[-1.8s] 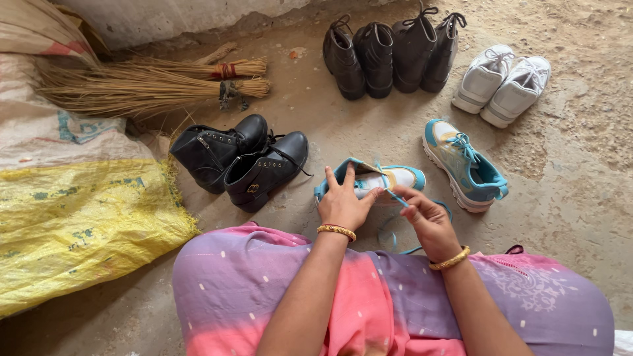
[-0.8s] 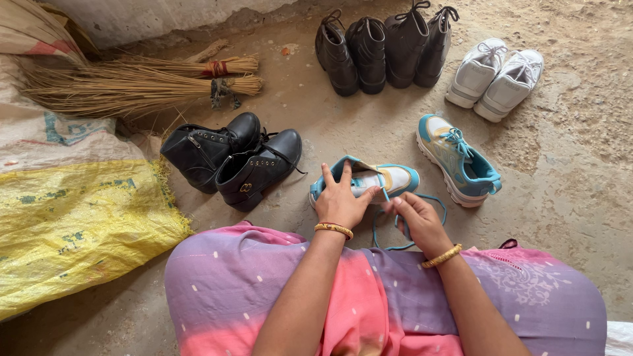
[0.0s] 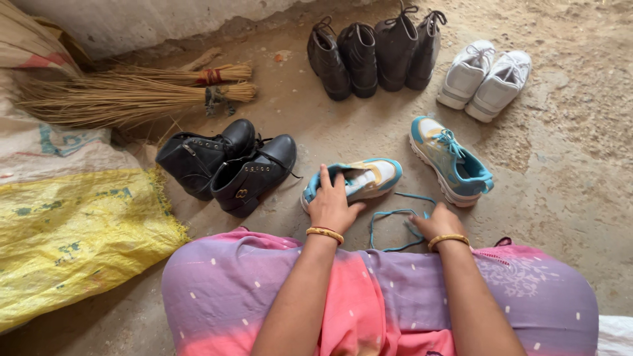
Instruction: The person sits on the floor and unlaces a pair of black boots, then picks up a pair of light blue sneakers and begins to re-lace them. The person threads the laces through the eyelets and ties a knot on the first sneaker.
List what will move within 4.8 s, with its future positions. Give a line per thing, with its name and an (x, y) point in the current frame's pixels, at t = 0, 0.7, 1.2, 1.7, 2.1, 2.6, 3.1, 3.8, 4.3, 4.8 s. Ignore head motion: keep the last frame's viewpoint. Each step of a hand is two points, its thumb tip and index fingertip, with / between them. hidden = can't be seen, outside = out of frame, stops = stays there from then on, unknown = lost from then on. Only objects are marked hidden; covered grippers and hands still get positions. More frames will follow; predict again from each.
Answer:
light blue and white sneaker: (354, 183) (320, 151) (320, 164) stops
light blue and white sneaker: (450, 161) (450, 161) (450, 161) (441, 159) (448, 160) (400, 178) (378, 195) (384, 192) stops
loose blue shoelace: (398, 218) (397, 218) (381, 123) (335, 165) (352, 161) stops
left hand: (361, 207)/(339, 171) (332, 172)/(317, 152) (334, 161)/(330, 144) (368, 175)/(369, 173) (383, 193)/(381, 193) (390, 197)/(383, 196) (357, 199)/(351, 190) (358, 201)/(360, 173) (364, 202)/(366, 173) (362, 198)/(364, 178)
right hand: (412, 218)/(438, 212) (417, 209)/(417, 213) (388, 140)/(387, 136) (445, 193)/(461, 166) (462, 182)/(466, 183) (398, 204)/(398, 200) (414, 193)/(416, 190) (371, 204)/(370, 191) (381, 196)/(384, 192) (375, 203)/(377, 190)

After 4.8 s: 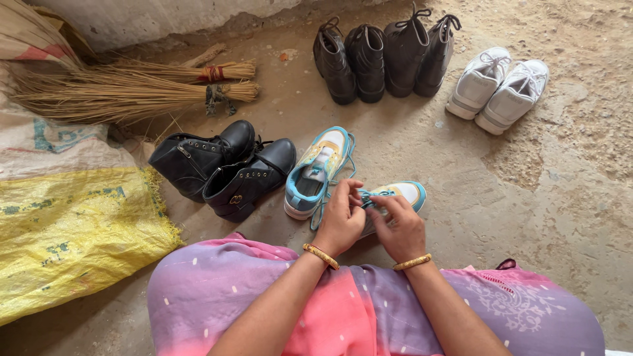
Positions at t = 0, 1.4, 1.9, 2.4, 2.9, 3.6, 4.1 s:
light blue and white sneaker: (378, 208) (375, 209) (375, 210) (374, 209) (375, 212) (365, 212) (366, 208)
left hand: (357, 206)/(360, 184) (367, 211)/(364, 196) (367, 209)/(366, 205) (370, 209)/(364, 202) (367, 206)/(361, 204) (352, 200)/(346, 198) (362, 203)/(358, 200)
right hand: (370, 211)/(373, 198) (384, 202)/(386, 197) (376, 214)/(380, 211) (378, 213)/(377, 205) (383, 209)/(382, 202) (410, 197)/(412, 199) (373, 207)/(371, 198)

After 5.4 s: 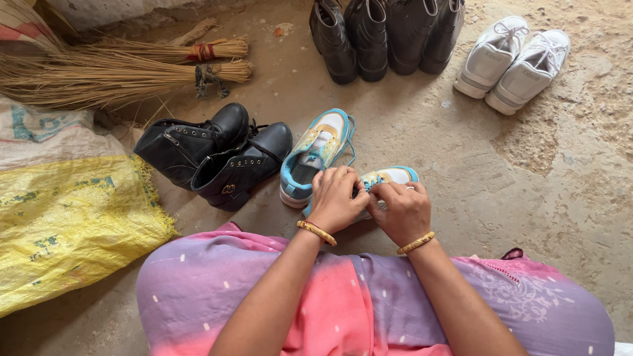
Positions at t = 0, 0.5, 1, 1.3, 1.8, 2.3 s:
left hand: (365, 194)/(358, 192) (357, 190)/(352, 190) (347, 185)/(348, 178) (353, 193)/(355, 182) (352, 174)/(349, 175) (356, 167)/(354, 170)
right hand: (369, 196)/(376, 195) (372, 193)/(372, 188) (420, 182)/(429, 160) (365, 202)/(374, 177) (429, 172)/(429, 155) (367, 197)/(375, 184)

